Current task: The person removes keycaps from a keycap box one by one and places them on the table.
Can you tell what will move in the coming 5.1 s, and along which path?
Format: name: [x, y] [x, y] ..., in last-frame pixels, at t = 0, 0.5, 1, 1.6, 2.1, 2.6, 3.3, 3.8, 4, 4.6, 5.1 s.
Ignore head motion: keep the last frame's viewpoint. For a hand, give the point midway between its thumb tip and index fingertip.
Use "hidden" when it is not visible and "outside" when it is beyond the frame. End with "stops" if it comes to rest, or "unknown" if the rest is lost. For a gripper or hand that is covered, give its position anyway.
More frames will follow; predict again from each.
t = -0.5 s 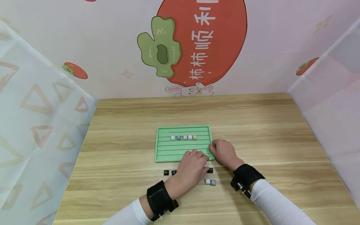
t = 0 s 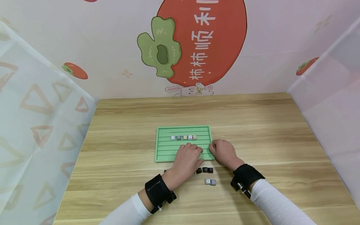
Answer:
left hand: [200, 157] [197, 150] [194, 144] [194, 138] [194, 138] [193, 140] [192, 138] [192, 139] [193, 139] [194, 142] [195, 145]

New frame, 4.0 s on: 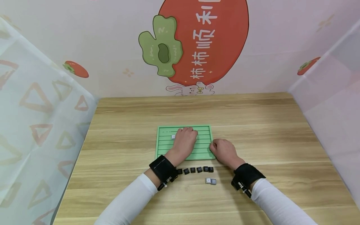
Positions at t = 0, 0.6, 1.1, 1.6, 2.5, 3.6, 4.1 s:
left hand: [193, 138] [195, 142] [195, 145] [195, 147] [197, 154] [199, 163] [200, 168]

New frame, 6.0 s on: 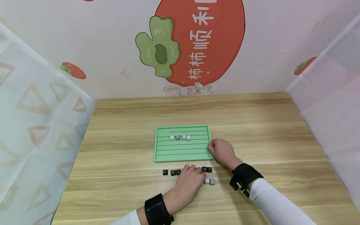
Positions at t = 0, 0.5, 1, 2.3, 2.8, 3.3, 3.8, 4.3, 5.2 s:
left hand: [200, 181] [200, 181] [202, 181] [199, 167] [199, 162] [197, 159] [195, 154] [193, 147] [190, 141]

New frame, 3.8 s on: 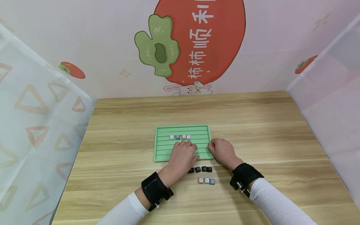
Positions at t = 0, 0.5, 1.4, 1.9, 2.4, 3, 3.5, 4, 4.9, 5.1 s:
left hand: [195, 154] [193, 147] [190, 141] [188, 137] [187, 137] [186, 137] [187, 137] [190, 136] [190, 139] [190, 140]

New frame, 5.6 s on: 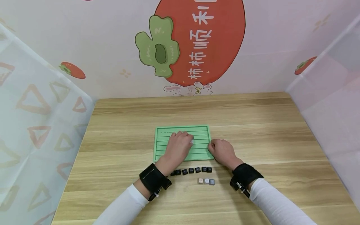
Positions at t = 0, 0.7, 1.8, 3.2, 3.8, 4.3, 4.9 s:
white keycap: [192, 142] [192, 145] [192, 152] [194, 164] [193, 169] [195, 175] [196, 180]
left hand: [190, 143] [190, 146] [191, 154] [192, 166] [192, 171] [193, 175] [193, 180]

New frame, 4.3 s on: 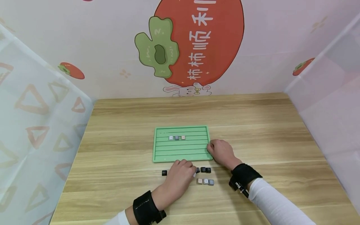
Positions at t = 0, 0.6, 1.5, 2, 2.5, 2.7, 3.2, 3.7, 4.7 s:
left hand: [192, 176] [192, 180] [191, 180] [192, 180] [194, 177] [195, 175] [192, 167] [190, 163] [188, 157]

